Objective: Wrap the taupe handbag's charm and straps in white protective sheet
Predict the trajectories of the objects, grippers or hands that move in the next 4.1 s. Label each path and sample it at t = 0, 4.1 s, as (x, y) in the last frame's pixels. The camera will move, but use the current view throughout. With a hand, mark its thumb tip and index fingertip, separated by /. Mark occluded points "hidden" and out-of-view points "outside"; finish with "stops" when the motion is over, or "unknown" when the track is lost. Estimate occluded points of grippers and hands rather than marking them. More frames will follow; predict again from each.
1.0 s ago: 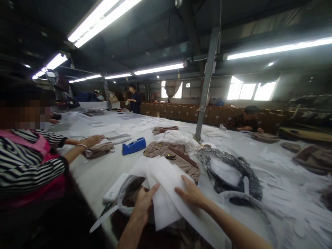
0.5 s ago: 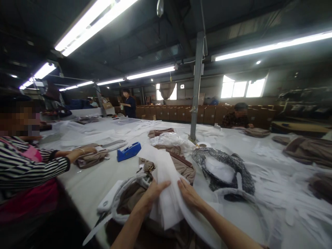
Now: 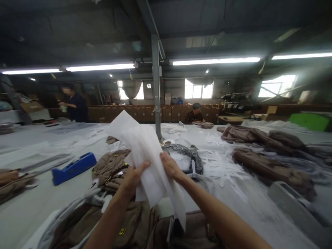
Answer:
stack of white protective sheets: (149, 163) (178, 174)
left hand: (148, 162)/(144, 157) (214, 204)/(206, 184)
right hand: (163, 150)/(162, 149) (221, 179)/(215, 179)

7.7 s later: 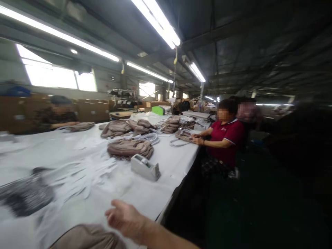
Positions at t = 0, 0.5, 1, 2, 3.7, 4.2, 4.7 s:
right hand: (111, 229)/(112, 204) (127, 240)/(109, 234) (118, 237)/(120, 239) outside unknown

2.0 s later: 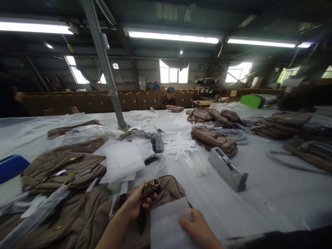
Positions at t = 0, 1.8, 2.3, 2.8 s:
single white protective sheet: (170, 224) hidden hidden (148, 226)
leopard-print tassel charm: (147, 195) hidden hidden (157, 215)

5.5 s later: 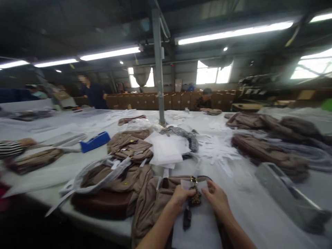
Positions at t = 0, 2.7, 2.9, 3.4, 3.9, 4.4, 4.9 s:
single white protective sheet: (197, 220) (203, 211) (204, 212) (204, 225) (203, 215) (197, 210) (193, 205)
leopard-print tassel charm: (193, 201) (195, 197) (196, 197) (197, 201) (198, 198) (201, 197) (202, 193)
right hand: (204, 189)/(204, 184) (206, 191)/(203, 195) (206, 190)/(205, 195) (204, 191)/(202, 196) (207, 192)/(205, 196) (206, 187)/(202, 198) (201, 195)/(198, 192)

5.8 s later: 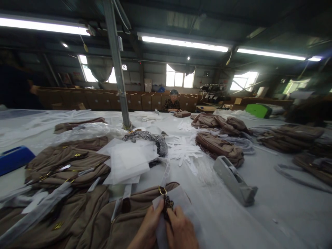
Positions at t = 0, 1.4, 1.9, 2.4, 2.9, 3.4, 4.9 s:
single white protective sheet: (171, 213) (159, 230) (160, 224) (161, 219) (160, 225) (170, 223) (156, 219)
leopard-print tassel charm: (168, 207) (164, 210) (165, 208) (165, 205) (162, 208) stops
right hand: (171, 224)/(164, 214) (166, 213)/(165, 202) unknown

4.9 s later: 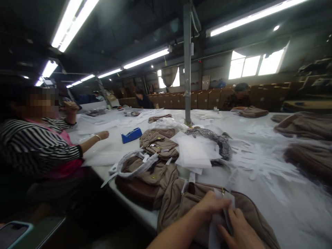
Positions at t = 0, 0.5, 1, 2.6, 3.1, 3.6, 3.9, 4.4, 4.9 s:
single white protective sheet: (220, 220) (223, 223) (224, 222) (227, 216) (223, 220) (223, 220) (220, 220) (226, 226) (225, 228)
left hand: (228, 198)/(230, 204) (226, 198)/(229, 203) (229, 196)/(229, 201) (227, 203)/(222, 192) (231, 206)/(219, 191) (229, 211)/(225, 206) (230, 209)/(224, 207) (222, 207)/(221, 197) (220, 207)/(227, 202)
right hand: (223, 223)/(226, 208) (244, 203)/(237, 205) (229, 208)/(229, 211) (225, 197)/(231, 208) (224, 201)/(228, 211) unknown

